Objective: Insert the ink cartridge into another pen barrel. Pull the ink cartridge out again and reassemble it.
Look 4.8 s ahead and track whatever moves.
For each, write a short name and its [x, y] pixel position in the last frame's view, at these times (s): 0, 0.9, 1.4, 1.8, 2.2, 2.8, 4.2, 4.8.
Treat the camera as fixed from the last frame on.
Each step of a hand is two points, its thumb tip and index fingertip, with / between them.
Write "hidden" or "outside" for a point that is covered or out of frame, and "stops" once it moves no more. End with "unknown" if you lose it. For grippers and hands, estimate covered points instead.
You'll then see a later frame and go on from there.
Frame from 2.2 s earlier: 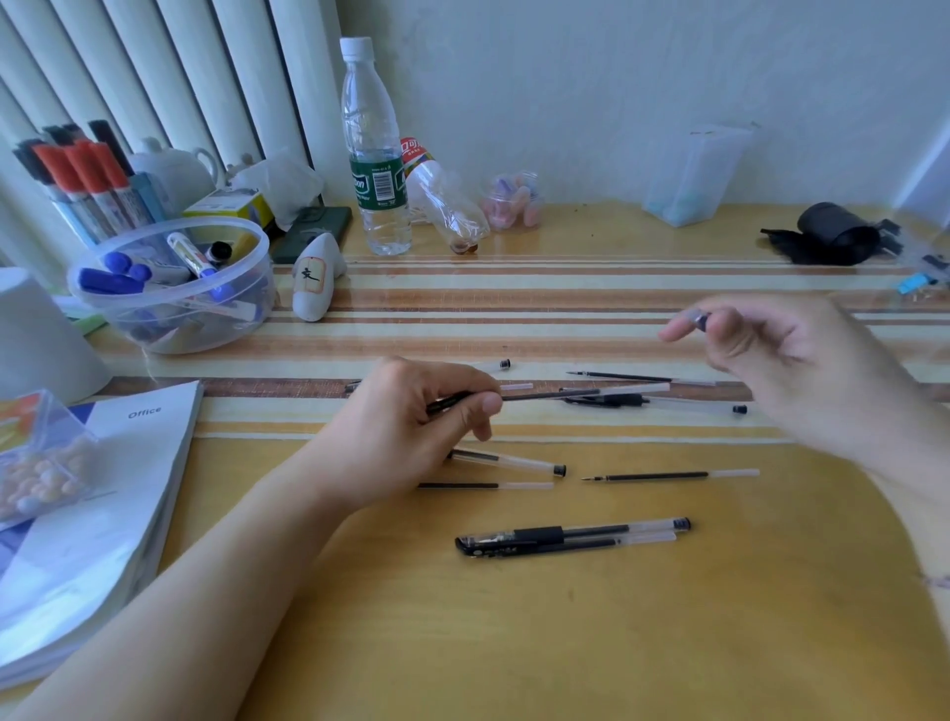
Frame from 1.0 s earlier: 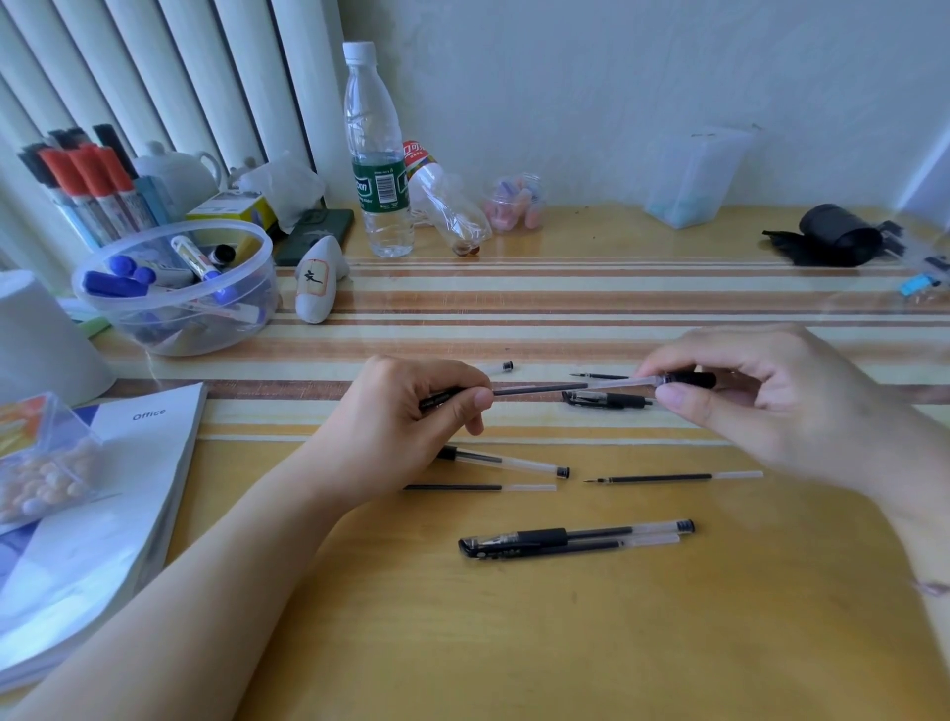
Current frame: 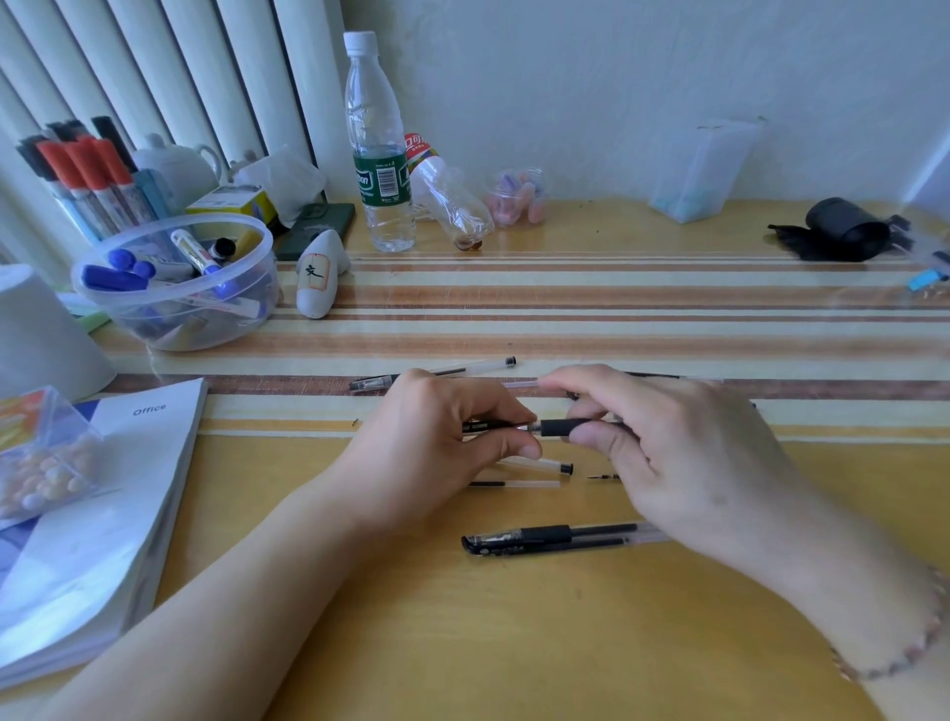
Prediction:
black gel pen with clear barrel: [582, 428] [585, 434] [594, 422] [576, 426] [595, 421] [584, 427] [646, 435] [639, 432]
pen cap with black clip: [475, 425] [471, 418] [462, 411] [473, 418] [467, 398] [491, 429] [595, 432] [582, 426]
black gel pen with clear barrel: [438, 373] [438, 373] [438, 373] [438, 373] [438, 373] [438, 373] [435, 373] [452, 340]
left hand: [537, 441]/[534, 428] [526, 435]/[524, 423] [526, 413]/[523, 409] [523, 411]/[518, 425] [456, 313]/[508, 398] [494, 338]/[558, 409] [431, 375]/[425, 371] [415, 340]/[422, 345]
right hand: [579, 435]/[543, 385] [562, 447]/[586, 446] [576, 440]/[584, 430] [572, 429]/[585, 454] [573, 430]/[567, 422] [567, 439]/[552, 427] [648, 434]/[645, 425] [630, 290]/[622, 278]

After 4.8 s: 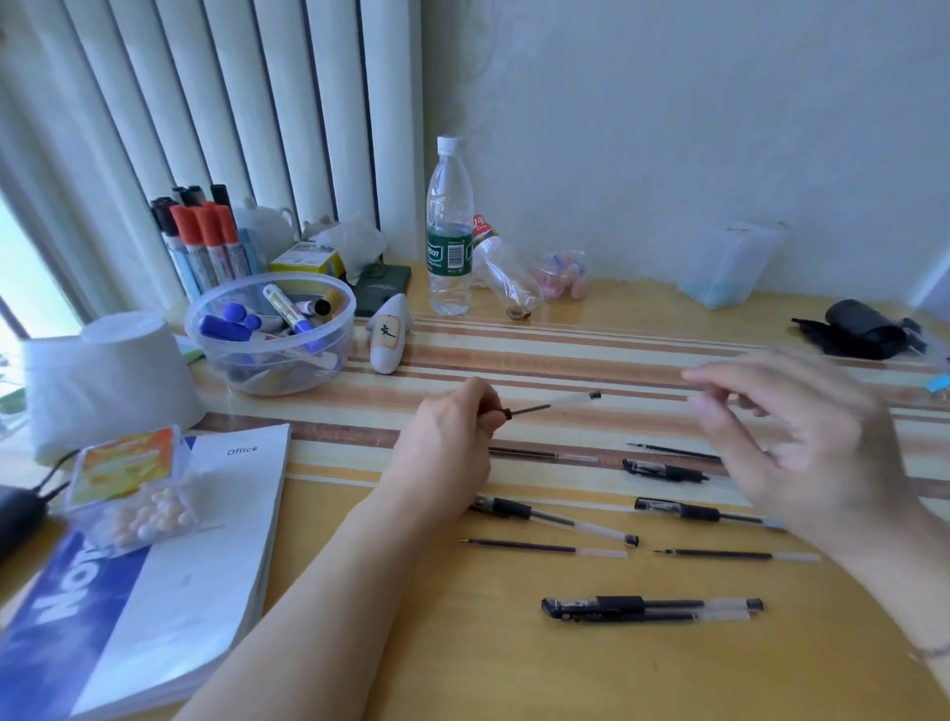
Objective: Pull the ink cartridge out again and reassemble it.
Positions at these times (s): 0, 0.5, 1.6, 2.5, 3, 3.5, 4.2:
black gel pen with clear barrel: [527, 410] [558, 434] [616, 434] [664, 438] [608, 454] [677, 420] [676, 444]
black ink cartridge: [534, 453] [534, 453] [534, 453] [506, 450] [520, 400] [554, 405] [556, 435]
black ink cartridge: hidden hidden [567, 419] [604, 447] [553, 461] stops
left hand: [493, 407]/[497, 412] [543, 428]/[523, 443] [516, 405]/[513, 438] [494, 435]/[492, 437] [462, 392]/[473, 399] [492, 401]/[506, 412] [498, 415]/[504, 424]
right hand: [708, 388]/[697, 375] [588, 435]/[567, 439] [611, 440]/[609, 429] [623, 449]/[617, 446] [556, 466]/[557, 452] [642, 414]/[617, 408] [623, 440]/[613, 446]

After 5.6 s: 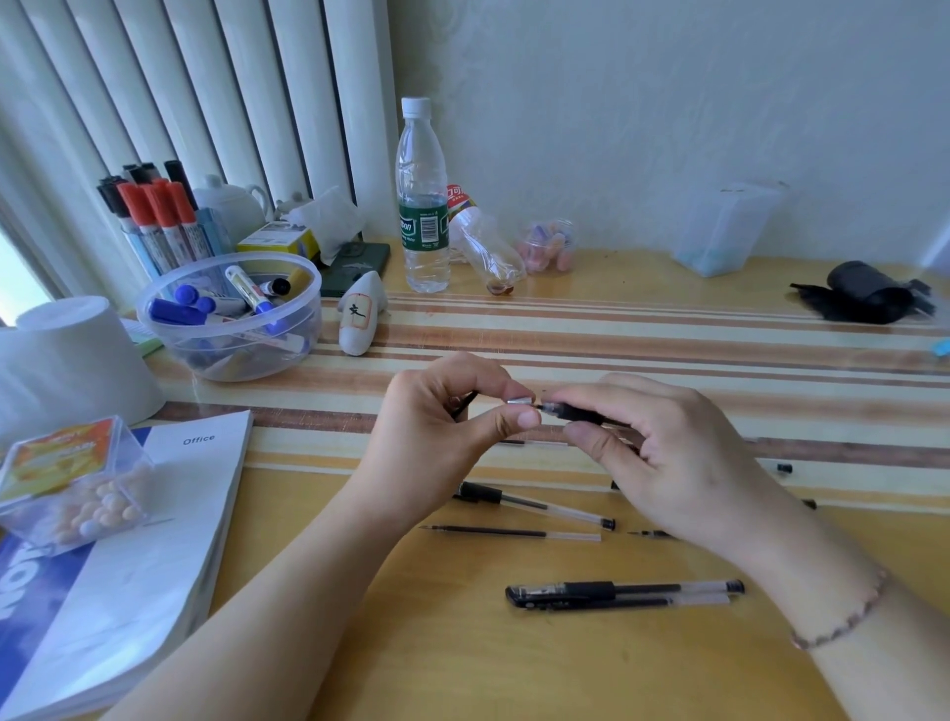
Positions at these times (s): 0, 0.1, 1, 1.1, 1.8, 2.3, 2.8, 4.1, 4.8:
black gel pen with clear barrel: [594, 418] [592, 418] [600, 428] [568, 424] [594, 422] [575, 424] [604, 403] [580, 417] [481, 412]
pen cap with black clip: [460, 403] [467, 406] [473, 411] [469, 410] [464, 405] [466, 413] [488, 393] [508, 409] [422, 414]
left hand: [540, 416]/[531, 405] [546, 425]/[534, 408] [545, 429]/[532, 414] [544, 428]/[533, 413] [537, 415]/[523, 404] [536, 419]/[529, 427] [476, 415]/[500, 371] [511, 416]/[538, 390] [432, 397]/[453, 391]
right hand: [568, 422]/[541, 392] [568, 424]/[542, 395] [560, 442]/[581, 424] [568, 424]/[567, 428] [564, 429]/[562, 400] [595, 416]/[576, 428] [591, 414]/[597, 400] [565, 427]/[564, 409] [710, 428]/[708, 422]

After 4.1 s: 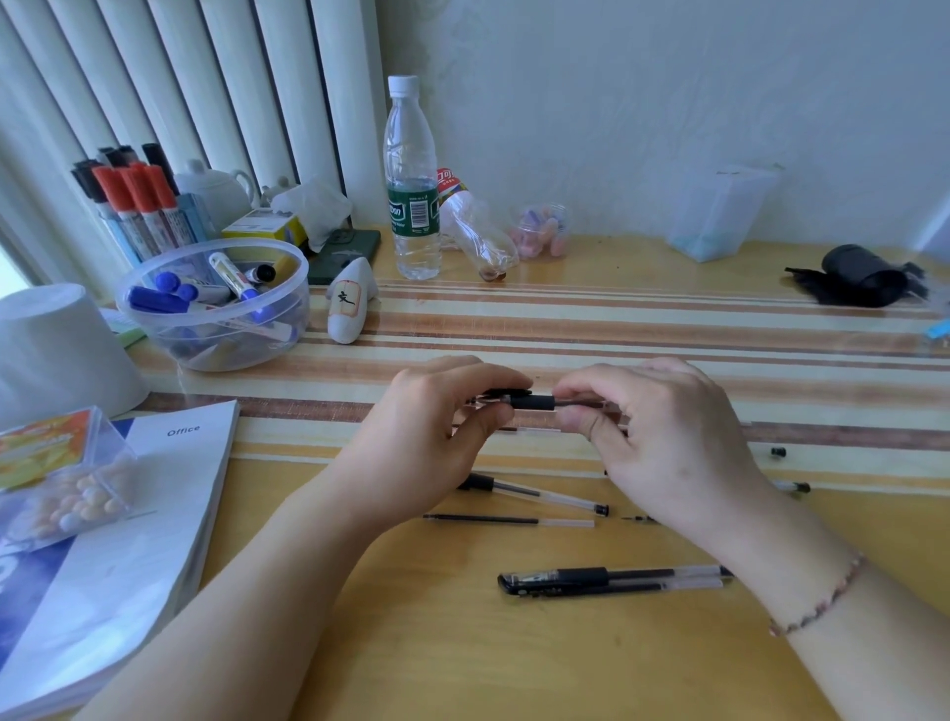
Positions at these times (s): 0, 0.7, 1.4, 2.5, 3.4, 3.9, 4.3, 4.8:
black gel pen with clear barrel: [572, 401] [473, 399] hidden [454, 383] stops
pen cap with black clip: [499, 395] [413, 402] hidden [413, 393] stops
black gel pen with clear barrel: [769, 450] [769, 450] [769, 450] [661, 393] [658, 385] [648, 376] [644, 375] [664, 372]
pen cap with black clip: [611, 431] [611, 431] [611, 431] [589, 398] [547, 392] [536, 382] [527, 374] [493, 353]
black ink cartridge: hidden [687, 416] [611, 397] [654, 350] [662, 354] [658, 361] [656, 361] [674, 363]
left hand: [503, 402]/[529, 375] [423, 385]/[444, 378] [557, 421]/[558, 374] [626, 412]/[616, 399] [615, 390]/[587, 378] [589, 345]/[547, 398] [580, 336]/[549, 411] [534, 335]/[534, 379]
right hand: [558, 413]/[557, 394] [705, 412]/[702, 407] [637, 390]/[629, 399] [659, 356]/[651, 394] [651, 363]/[647, 400] [635, 373]/[646, 403] [623, 376]/[634, 402] [648, 375]/[652, 390]

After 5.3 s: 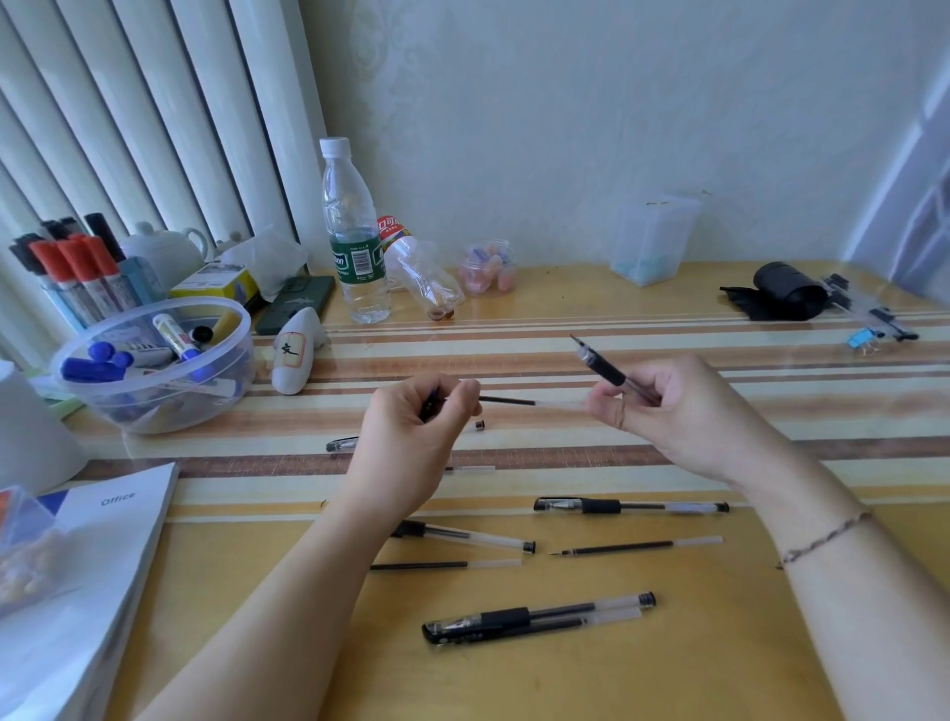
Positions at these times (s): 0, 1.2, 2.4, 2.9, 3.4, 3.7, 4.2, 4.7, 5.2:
black gel pen with clear barrel: [623, 382] [634, 389] [513, 427] [521, 464] [535, 468] [532, 430] [550, 416] [564, 422] [523, 416]
pen cap with black clip: [433, 403] [439, 411] hidden hidden [340, 370] [411, 390] [421, 396] [438, 414] [430, 410]
black ink cartridge: [616, 373] [616, 379] [382, 372] [415, 381] [425, 370] [487, 386] [497, 382] hidden hidden
black ink cartridge: [520, 401] [566, 459] stops
left hand: [469, 379]/[472, 421] [490, 395]/[492, 408] [330, 336]/[342, 346] [369, 342]/[381, 354] [373, 328]/[381, 351] [472, 363]/[477, 371] [487, 376]/[495, 373] [515, 419]/[509, 409] [506, 417]/[501, 404]
right hand: [586, 400]/[591, 407] [631, 384]/[632, 427] [514, 432]/[479, 430] [485, 437]/[455, 446] [496, 427]/[472, 449] [499, 429]/[479, 430] [506, 412]/[491, 420] [526, 433]/[530, 408] [526, 413]/[524, 432]

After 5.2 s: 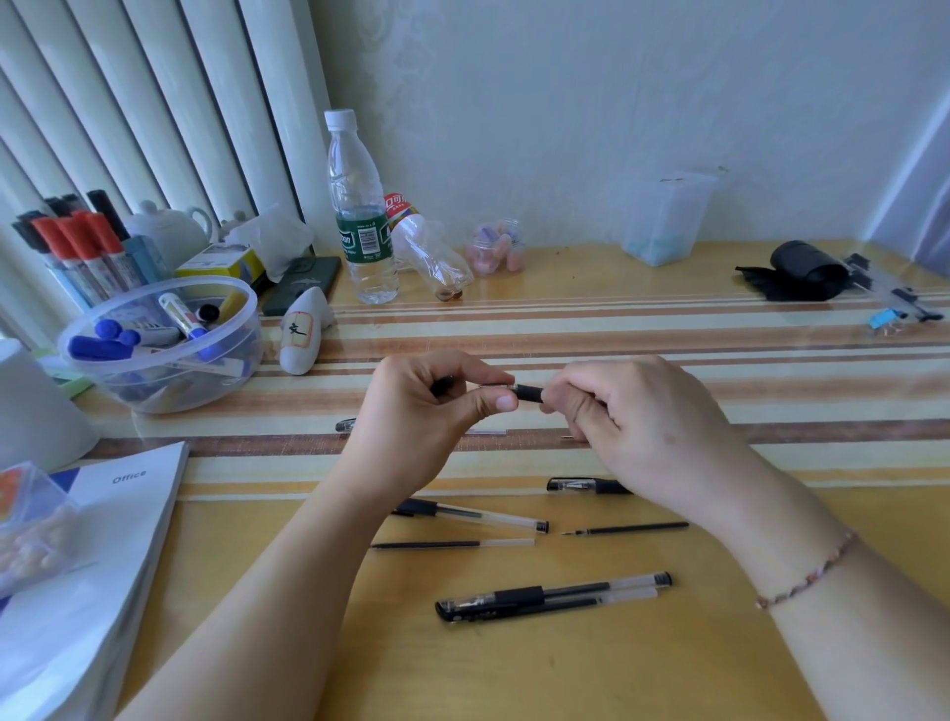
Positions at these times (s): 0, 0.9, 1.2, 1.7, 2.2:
black gel pen with clear barrel: [537, 394] [583, 383] [577, 388] [553, 410] [574, 395]
pen cap with black clip: [442, 387] [484, 400] [498, 406] [518, 421] [512, 410]
left hand: [520, 394]/[515, 381] [487, 409]/[516, 383] [493, 417]/[529, 401] [513, 431]/[548, 409] [530, 418]/[544, 349]
right hand: [542, 390]/[538, 410] [575, 390]/[567, 380] [564, 405]/[557, 391] [557, 421]/[544, 412] [568, 402]/[555, 390]

